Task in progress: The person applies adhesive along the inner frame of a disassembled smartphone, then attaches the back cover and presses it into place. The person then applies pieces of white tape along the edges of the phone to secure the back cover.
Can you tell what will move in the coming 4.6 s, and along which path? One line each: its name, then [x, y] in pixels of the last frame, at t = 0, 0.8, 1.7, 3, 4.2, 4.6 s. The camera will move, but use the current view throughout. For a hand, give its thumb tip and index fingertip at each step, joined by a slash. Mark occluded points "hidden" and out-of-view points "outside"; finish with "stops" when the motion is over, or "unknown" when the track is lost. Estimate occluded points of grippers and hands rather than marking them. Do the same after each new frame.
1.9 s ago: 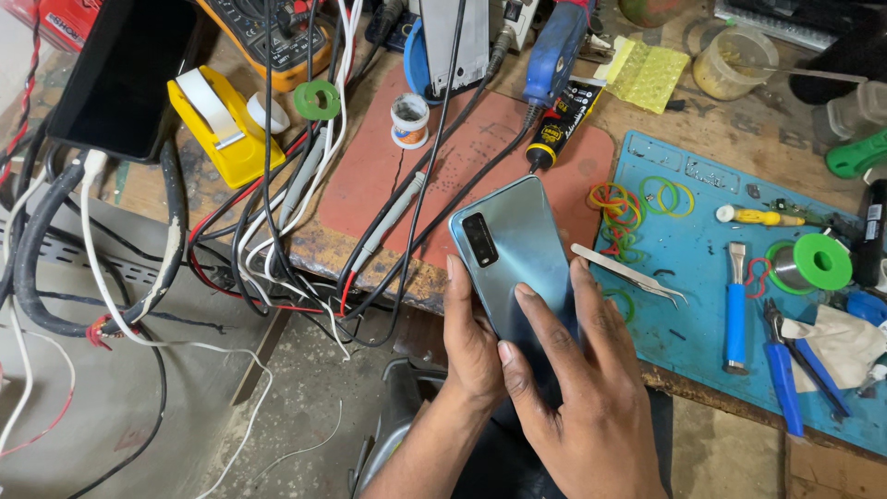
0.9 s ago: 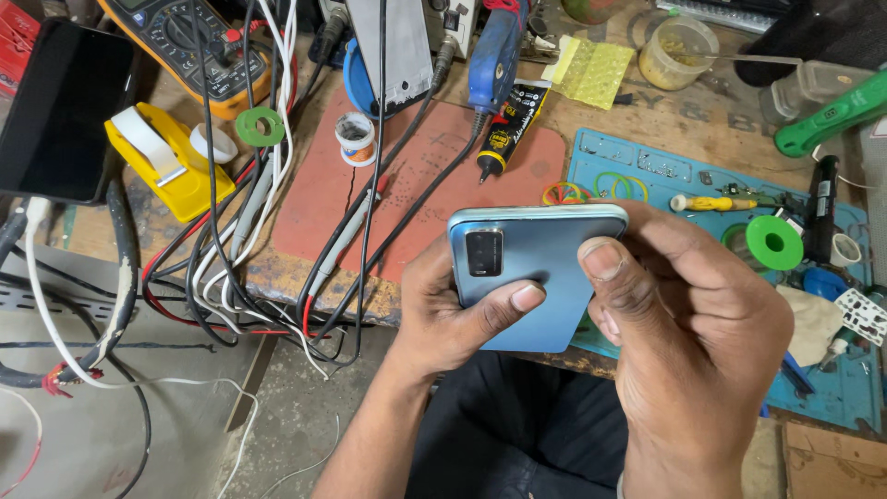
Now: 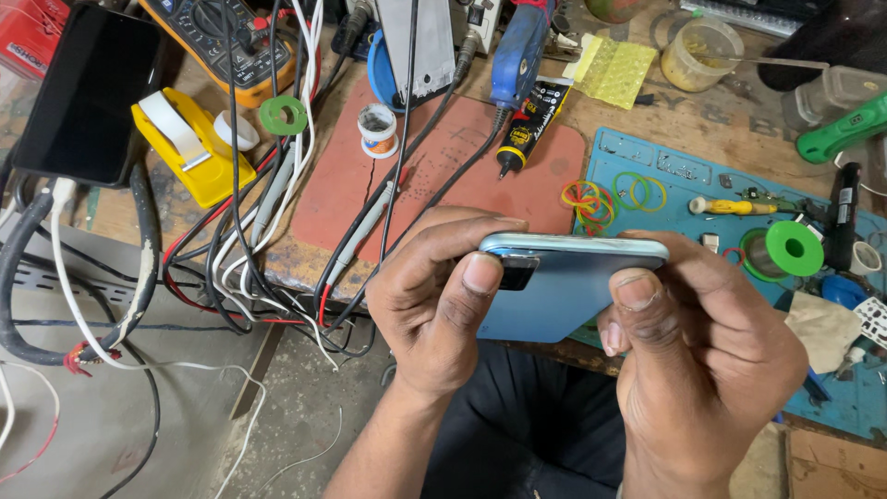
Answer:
blue smartphone: [561, 284] [457, 269] [624, 361] [570, 375] [527, 349] [529, 401]
left hand: [483, 264]/[500, 240] [428, 244]/[418, 214] [518, 358]/[517, 315] [537, 398]/[512, 303] [520, 338]/[464, 248] [412, 308]/[473, 334]
right hand: [630, 283]/[646, 242] [525, 335]/[547, 308] [731, 374]/[732, 351] [627, 419]/[637, 356] [551, 413]/[565, 355] [574, 468]/[562, 445]

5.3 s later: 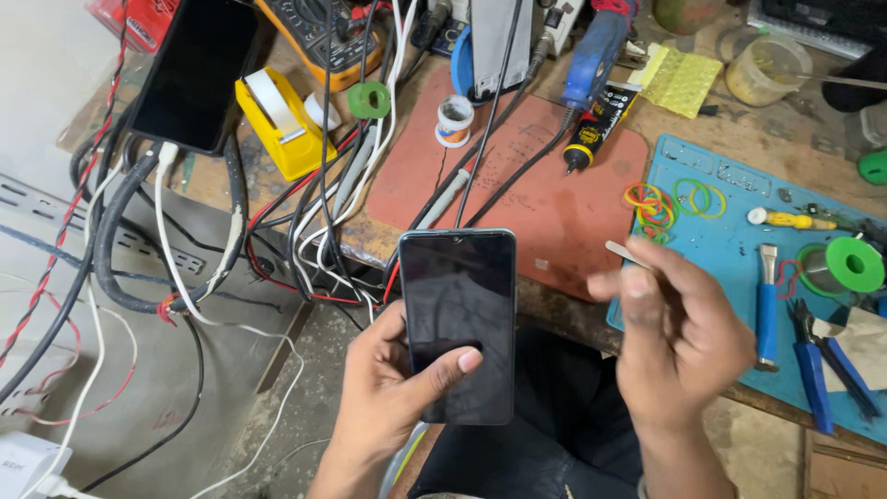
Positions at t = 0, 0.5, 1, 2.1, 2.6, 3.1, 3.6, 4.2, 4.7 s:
blue smartphone: [459, 327] [422, 363] [520, 392] [347, 415] [340, 403] [501, 233] [516, 207] [521, 202] [508, 190]
yellow tape dispenser: [284, 123] [284, 123] [284, 123] [281, 111] [373, 136] [567, 232] [579, 237] [584, 230] [582, 224]
left hand: [471, 359]/[461, 314] [438, 404]/[418, 352] [503, 445]/[492, 394] [381, 445]/[357, 431] [382, 447]/[369, 426] [514, 261]/[505, 205] [525, 237]/[516, 192] [537, 234]/[525, 181] [516, 216]/[504, 172]
right hand: [624, 273]/[637, 246] [511, 214]/[425, 204] [497, 400]/[498, 350] [278, 166]/[316, 102] [402, 221]/[484, 132] [595, 295]/[609, 250] [597, 236]/[568, 255] [593, 217]/[581, 241] [586, 275]/[583, 273]

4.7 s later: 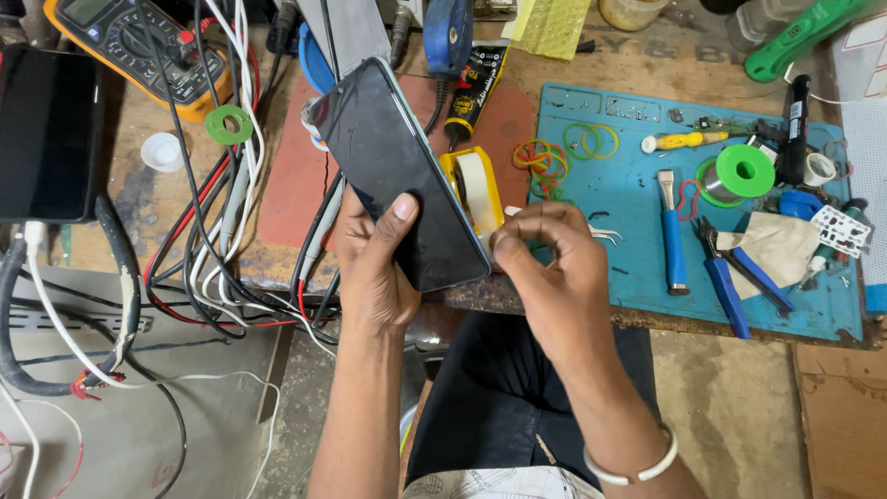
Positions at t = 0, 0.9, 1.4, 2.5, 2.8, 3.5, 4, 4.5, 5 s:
blue smartphone: [399, 177] [398, 175] [397, 171] [486, 398] [488, 402] [507, 425] [517, 407] [534, 407] [529, 403]
piece of white tape: hidden [497, 253] [492, 259] [528, 292] [540, 303] [589, 313] [603, 306] [608, 296] [607, 300]
left hand: [410, 202]/[394, 159] [408, 198]/[395, 155] [403, 194]/[392, 158] [472, 452]/[473, 449] [384, 359]/[360, 278] [495, 424]/[488, 386] [509, 404]/[454, 333] [465, 392]/[493, 336] [523, 396]/[468, 326]
right hand: [501, 240]/[499, 239] [511, 265]/[533, 239] [489, 267]/[531, 235] [535, 386]/[488, 341] [531, 415]/[521, 379] [556, 422]/[567, 381] [574, 407]/[586, 368] [593, 400]/[600, 358] [582, 393]/[591, 357]

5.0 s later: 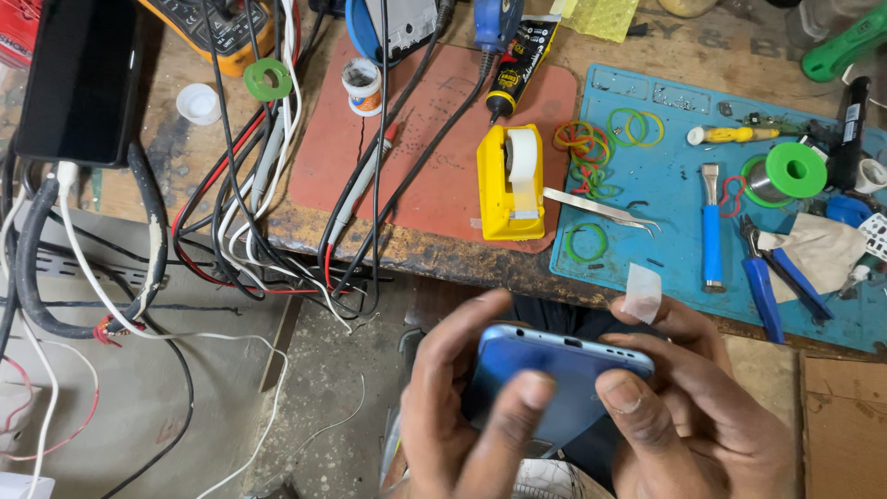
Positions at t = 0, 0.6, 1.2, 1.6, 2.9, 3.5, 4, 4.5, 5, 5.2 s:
blue smartphone: [554, 388] [510, 370] [516, 369] [515, 389] [461, 369] [476, 333] [503, 329] [496, 330] [492, 326] [492, 324]
piece of white tape: [642, 292] [608, 407] [585, 363] [583, 398] [502, 324] [551, 316] [580, 311] [567, 306] [552, 283] [550, 271]
piece of white tape: hidden hidden hidden hidden hidden hidden hidden [551, 213] [564, 222] [596, 286]
left hand: [555, 379]/[501, 304] [538, 372]/[518, 347] [580, 384]/[519, 360] [558, 388]/[499, 375] [490, 332]/[450, 234] [525, 329]/[508, 205] [555, 328]/[519, 187] [548, 319]/[517, 190] [533, 295]/[500, 201] [517, 305]/[480, 205]
right hand: [608, 384]/[619, 349] [632, 410]/[743, 277] [605, 399]/[684, 260] [602, 414]/[680, 284] [615, 240]/[586, 221] [554, 193]/[541, 198] [539, 174]/[537, 188] [567, 203]/[556, 207] [576, 220]/[570, 218] [603, 301]/[607, 279]

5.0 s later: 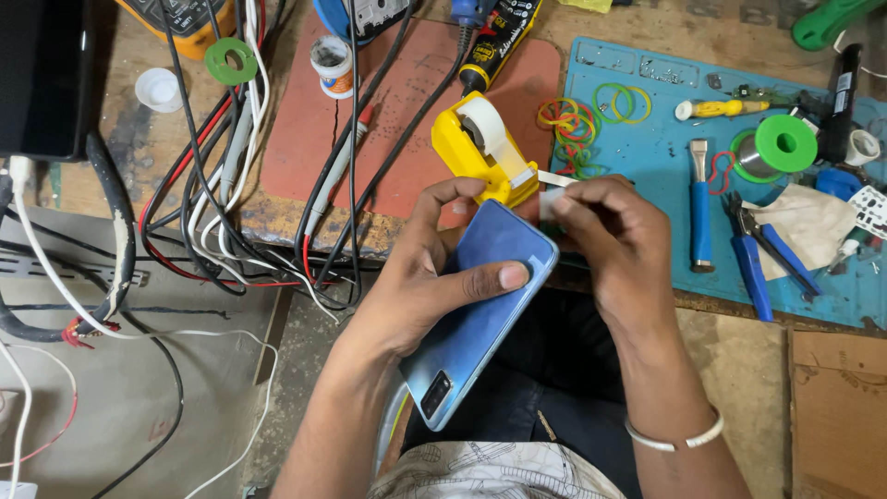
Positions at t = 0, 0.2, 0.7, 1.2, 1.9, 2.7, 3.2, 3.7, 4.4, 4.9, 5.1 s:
blue smartphone: [478, 312] [478, 310] [493, 317] [500, 355] [507, 390] [492, 402] [458, 343] [474, 303] [468, 298] [458, 302] [444, 292]
piece of white tape: [538, 266] [536, 254] [554, 283] [567, 305] [544, 321] [528, 342] [525, 294] [548, 257] [536, 248] [510, 232] [476, 203]
piece of white tape: [550, 204] [583, 268] [533, 344] [537, 374] [517, 396] [494, 419] hidden hidden [501, 301] [484, 282] [477, 274]
piece of white tape: hidden hidden hidden hidden hidden hidden hidden hidden [540, 188] [534, 200] [562, 228]
left hand: [518, 279]/[484, 184] [502, 291]/[462, 188] [513, 325]/[511, 279] [530, 369]/[517, 294] [505, 377]/[518, 317] [480, 388]/[502, 339] [492, 351]/[476, 193] [514, 311]/[500, 171] [502, 299]/[500, 172] [487, 292]/[478, 172] [465, 269]/[432, 180]
right hand: [562, 201]/[557, 199] [591, 283]/[595, 260] [559, 373]/[596, 215] [562, 393]/[593, 221] [523, 404]/[584, 248] [534, 361]/[522, 303] [569, 152]/[546, 168] [527, 149]/[532, 160] [552, 176]/[552, 189] [541, 200]/[542, 198] [572, 253]/[577, 231]

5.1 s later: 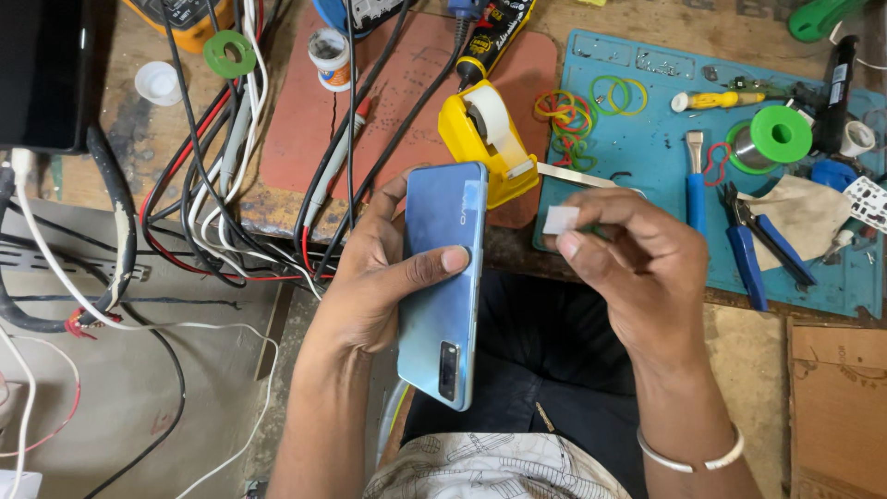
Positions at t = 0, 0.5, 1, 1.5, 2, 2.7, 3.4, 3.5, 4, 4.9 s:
blue smartphone: [442, 284] [476, 291] [482, 303] [488, 298] [477, 306] [487, 305] [492, 329] [493, 334] [454, 319] [484, 349]
piece of white tape: [474, 195] [530, 222] [538, 235] [549, 237] [525, 220] [544, 240] [541, 243] [542, 246] [482, 230] [507, 248]
piece of white tape: [475, 266] [514, 284] [524, 295] [530, 294] [510, 283] [529, 298] [522, 316] [522, 320] [479, 306] [492, 325]
piece of white tape: [560, 220] [535, 338] [519, 356] [523, 350] [543, 364] [528, 366] [523, 396] [524, 399] [496, 381] [482, 408]
left hand: [463, 260]/[431, 173] [485, 288]/[469, 209] [508, 333]/[478, 212] [497, 313]/[474, 211] [477, 346]/[474, 221] [501, 372]/[463, 211] [510, 385]/[487, 223] [508, 387]/[490, 227] [482, 369]/[442, 216] [474, 391]/[496, 246]
right hand: [569, 245]/[575, 223] [557, 361]/[582, 184] [546, 382]/[548, 185] [541, 376]/[541, 181] [555, 384]/[550, 180] [538, 383]/[535, 192] [538, 415]/[548, 199] [538, 420]/[545, 203] [527, 397]/[563, 247] [490, 391]/[526, 278]

